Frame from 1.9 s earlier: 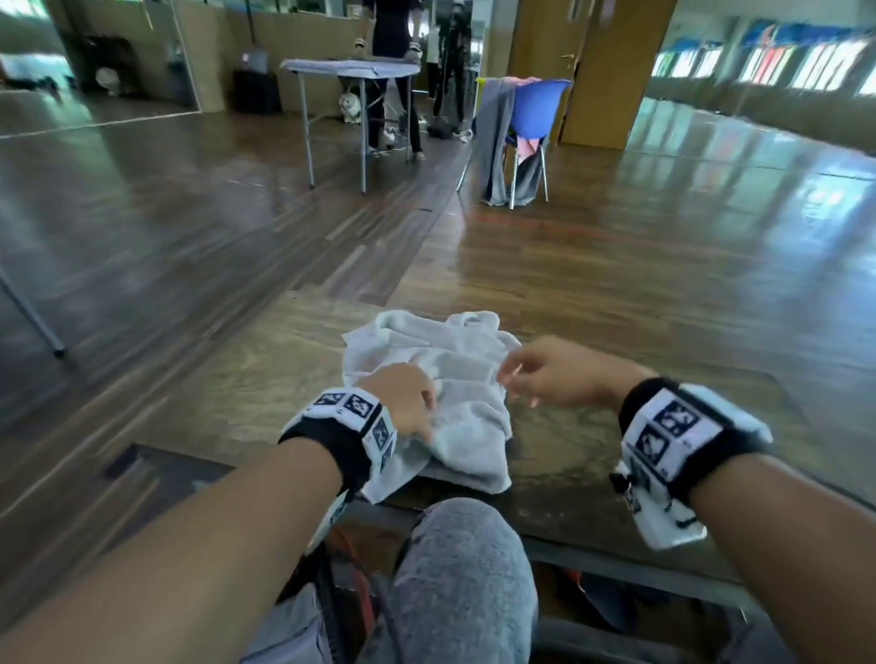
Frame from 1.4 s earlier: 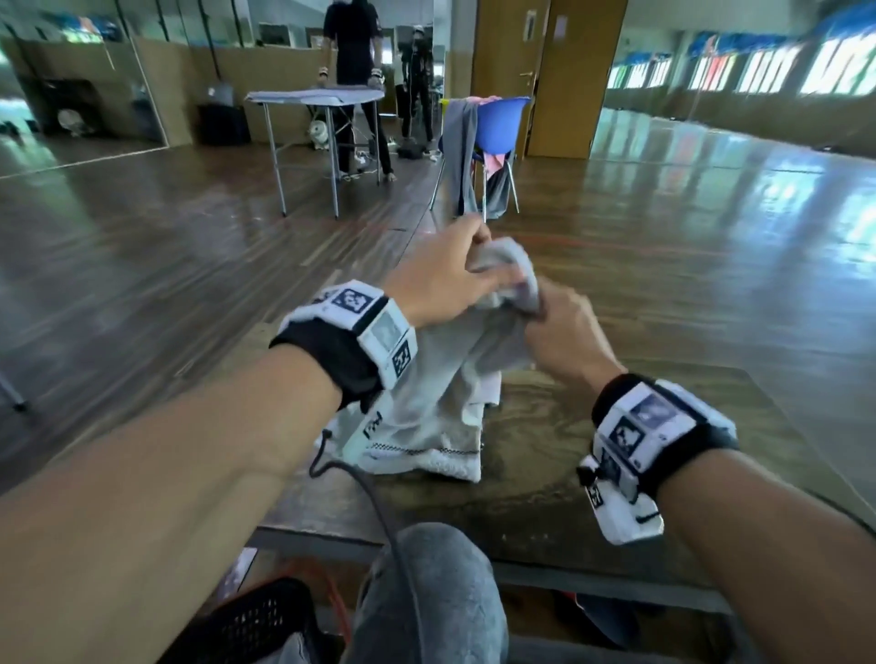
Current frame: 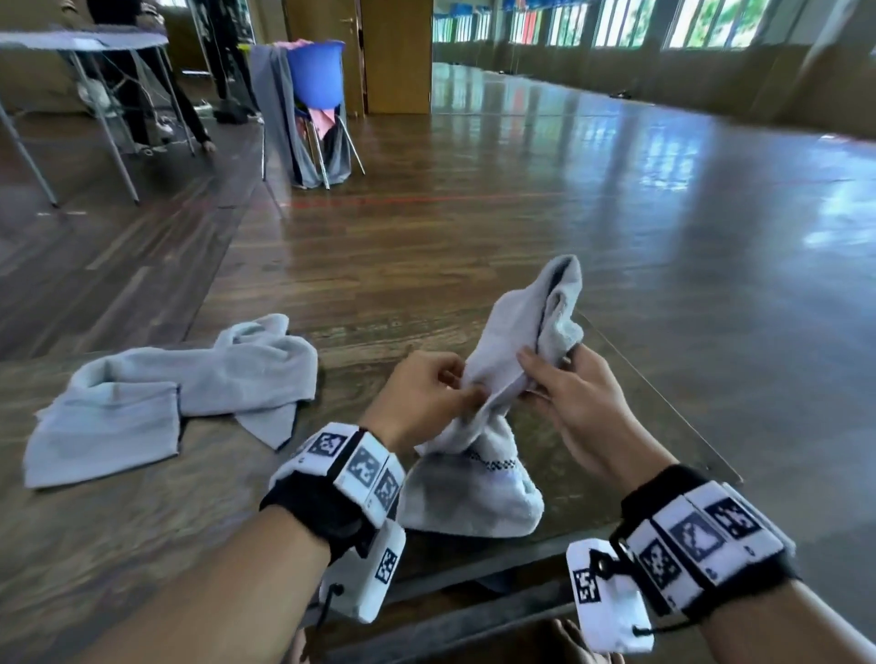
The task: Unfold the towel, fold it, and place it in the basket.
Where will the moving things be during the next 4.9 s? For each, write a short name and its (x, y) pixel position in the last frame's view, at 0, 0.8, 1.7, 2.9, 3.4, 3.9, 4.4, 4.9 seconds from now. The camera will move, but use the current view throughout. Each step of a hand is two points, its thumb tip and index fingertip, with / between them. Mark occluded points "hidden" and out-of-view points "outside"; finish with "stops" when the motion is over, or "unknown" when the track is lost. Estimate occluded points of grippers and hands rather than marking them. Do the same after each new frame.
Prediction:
light grey towel with checkered stripe: (495, 397) (487, 400) (480, 371) (485, 430) (450, 438) (440, 466) (444, 424) (416, 243)
left hand: (489, 392)/(478, 395) (501, 408)/(491, 358) (460, 326)/(460, 334) (431, 403)/(413, 417) (403, 380)/(386, 399) (423, 420)/(398, 433) (420, 360)/(398, 374) (326, 206)/(324, 210)
right hand: (516, 347)/(512, 337) (530, 344)/(530, 335) (490, 349)/(500, 311) (542, 417)/(538, 423) (539, 378)/(542, 398) (476, 432)/(477, 436) (466, 353)/(487, 367) (521, 190)/(522, 198)

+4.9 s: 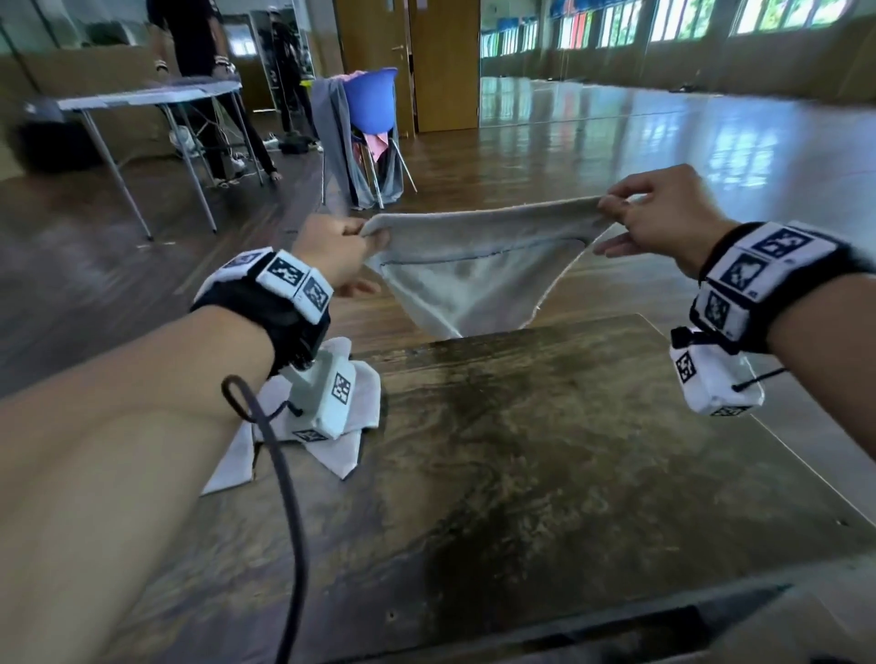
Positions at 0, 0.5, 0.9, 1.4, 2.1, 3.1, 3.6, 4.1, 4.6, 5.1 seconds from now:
light grey towel with checkered stripe: (482, 267) (486, 279) (497, 288) (505, 306) (551, 405) (597, 552) (549, 494) (551, 513) (570, 527) (572, 510)
left hand: (390, 234)/(388, 237) (411, 259)/(413, 278) (415, 258)/(417, 268) (415, 282)/(423, 287) (425, 439)/(392, 451) (445, 492)/(417, 504) (436, 372)/(420, 382) (498, 383)/(501, 385) (586, 410)/(591, 406) (589, 425)/(578, 433)
right hand: (596, 205)/(598, 213) (597, 215)/(594, 222) (602, 240)/(604, 250) (621, 276)/(614, 278) (715, 403)/(710, 418) (745, 440)/(763, 472) (636, 374)/(641, 382) (589, 397)/(592, 402) (594, 388)/(592, 403) (673, 364)/(670, 352)

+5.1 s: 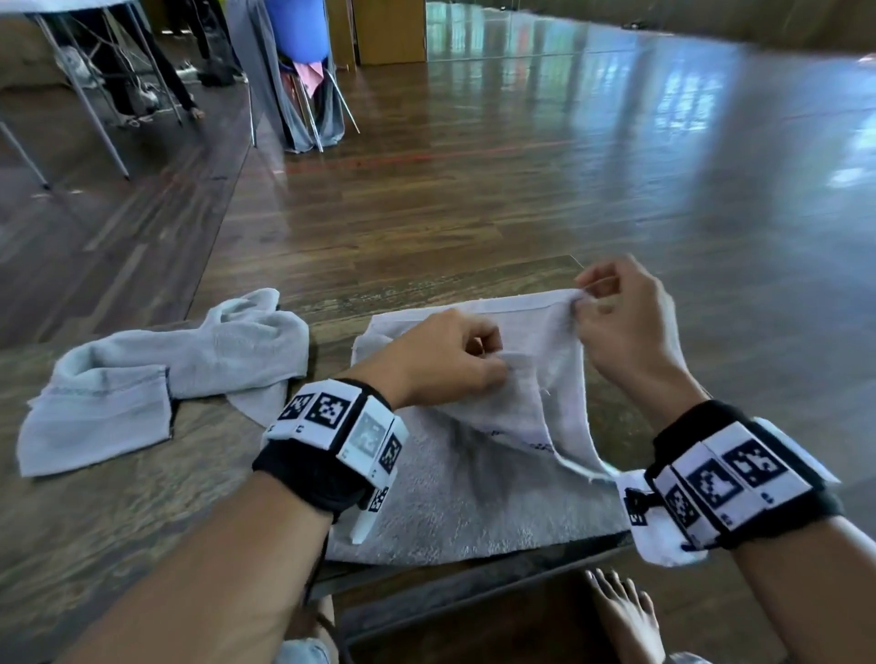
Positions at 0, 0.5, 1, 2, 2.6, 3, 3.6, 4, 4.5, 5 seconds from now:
light grey towel with checkered stripe: (486, 438) (502, 444) (503, 451) (496, 452) (490, 446) (481, 439) stops
left hand: (500, 359)/(489, 367) (524, 312)/(513, 319) (529, 308)/(524, 309) (530, 306)/(512, 312) (500, 353)/(492, 348) (453, 347)/(440, 349) (373, 334)/(374, 329) (373, 348)/(368, 348) (366, 343)/(367, 344) (364, 332)/(362, 335)
right hand: (582, 297)/(579, 285) (533, 312)/(542, 297) (535, 317)/(532, 312) (518, 312)/(521, 310) (551, 305)/(548, 304) (590, 298)/(586, 298) (599, 322)/(601, 325) (598, 340)/(600, 339) (603, 342)/(599, 338) (607, 336)/(606, 337)

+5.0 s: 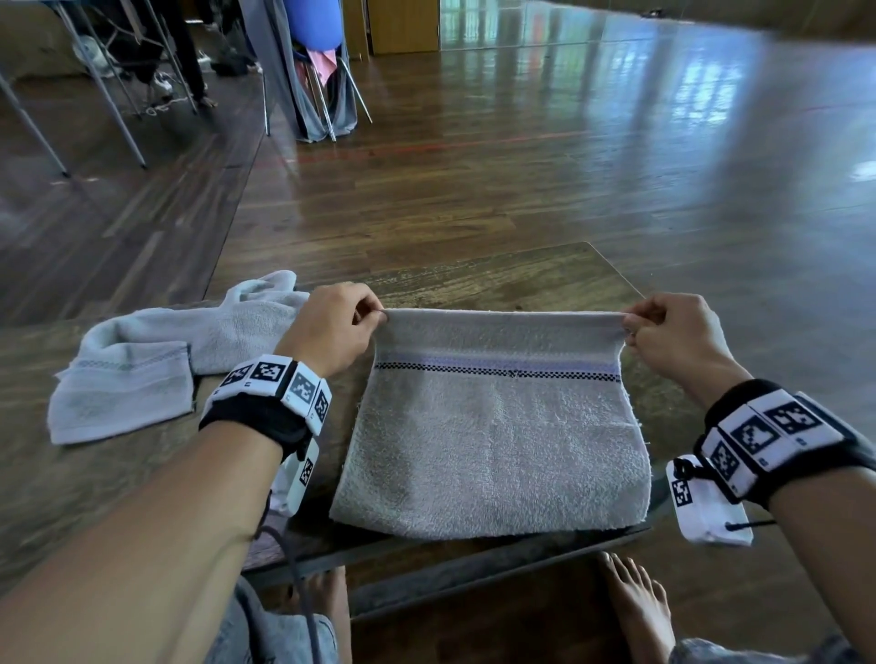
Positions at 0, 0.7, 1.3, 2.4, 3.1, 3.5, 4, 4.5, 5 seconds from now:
light grey towel with checkered stripe: (495, 422) (537, 69) (492, 372) (503, 411) (496, 396) stops
left hand: (382, 311)/(380, 314) (291, 14)/(293, 18) (354, 445)/(360, 434) (372, 359)/(367, 367) (386, 352)/(387, 349) (442, 333)/(441, 306) (493, 390)/(481, 353) (484, 405)/(445, 345) (476, 422)/(428, 345)
right hand: (626, 320)/(625, 320) outside (635, 445)/(627, 439) (629, 370)/(636, 375) (599, 354)/(595, 347) (561, 344)/(564, 311) (489, 401)/(503, 350) (511, 401)/(556, 344) (539, 398)/(595, 346)

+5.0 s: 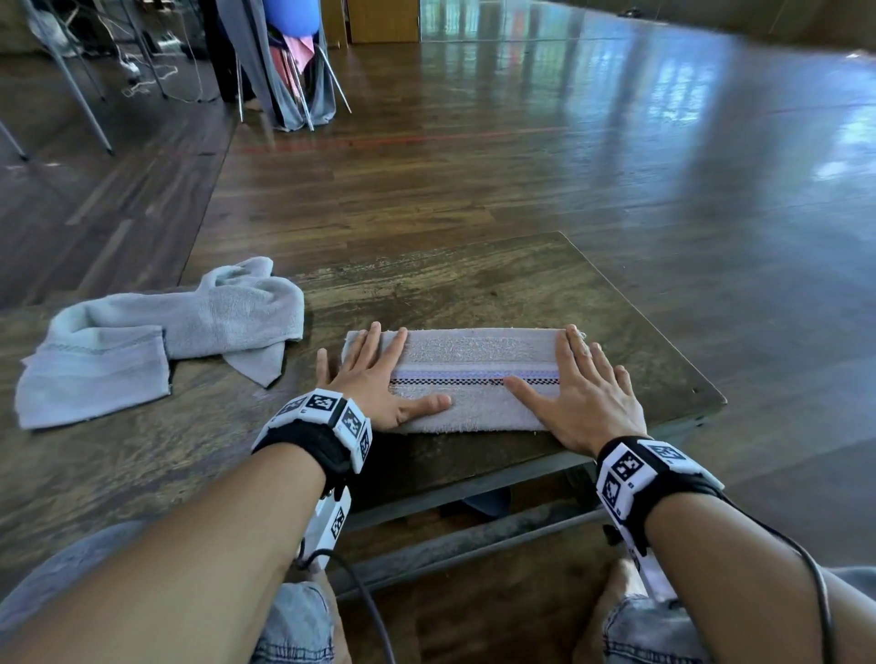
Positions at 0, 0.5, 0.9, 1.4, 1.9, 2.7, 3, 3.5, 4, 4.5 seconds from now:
light grey towel with checkered stripe: (472, 379) (474, 383) (465, 328) (468, 373) (460, 370) (460, 370) (465, 374) (459, 377) (513, 365) (522, 365)
left hand: (451, 400)/(405, 329) (393, 349)/(384, 346) (378, 299)/(362, 280) (367, 396)/(356, 394) (451, 362)/(443, 327) (390, 361)/(317, 361) (387, 375)/(353, 382) (393, 341)/(355, 331) (579, 439)/(561, 349) (567, 401)/(565, 355)
right hand: (511, 376)/(564, 329) (552, 351)/(544, 337) (566, 296)/(573, 277) (613, 392)/(586, 390) (464, 367)/(462, 328) (476, 364)/(507, 315) (433, 385)/(437, 342) (478, 350)/(473, 349) (562, 385)/(553, 380) (601, 381)/(600, 389)

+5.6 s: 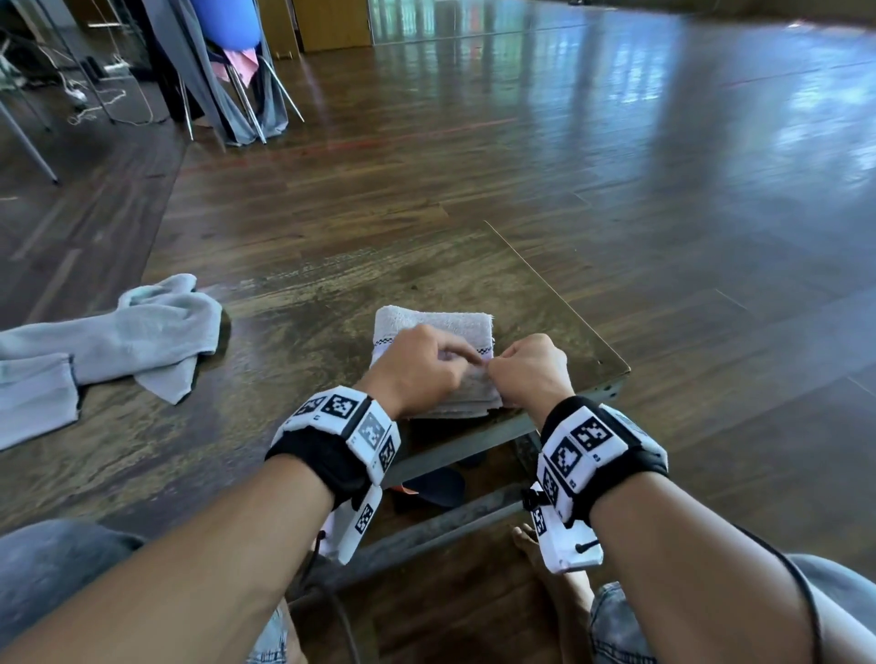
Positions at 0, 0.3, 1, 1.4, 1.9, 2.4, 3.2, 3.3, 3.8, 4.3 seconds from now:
light grey towel with checkered stripe: (438, 359) (421, 364) (421, 364) (415, 362) (168, 263) outside outside outside outside outside
left hand: (464, 362)/(490, 359) (436, 361)/(441, 319) (401, 351)/(388, 319) (398, 352)/(373, 355) (97, 238)/(125, 226) outside outside outside outside outside
right hand: (491, 365)/(495, 374) (444, 342)/(446, 307) (437, 348)/(484, 318) (432, 349)/(479, 319) (242, 190)/(277, 229) outside outside outside outside outside

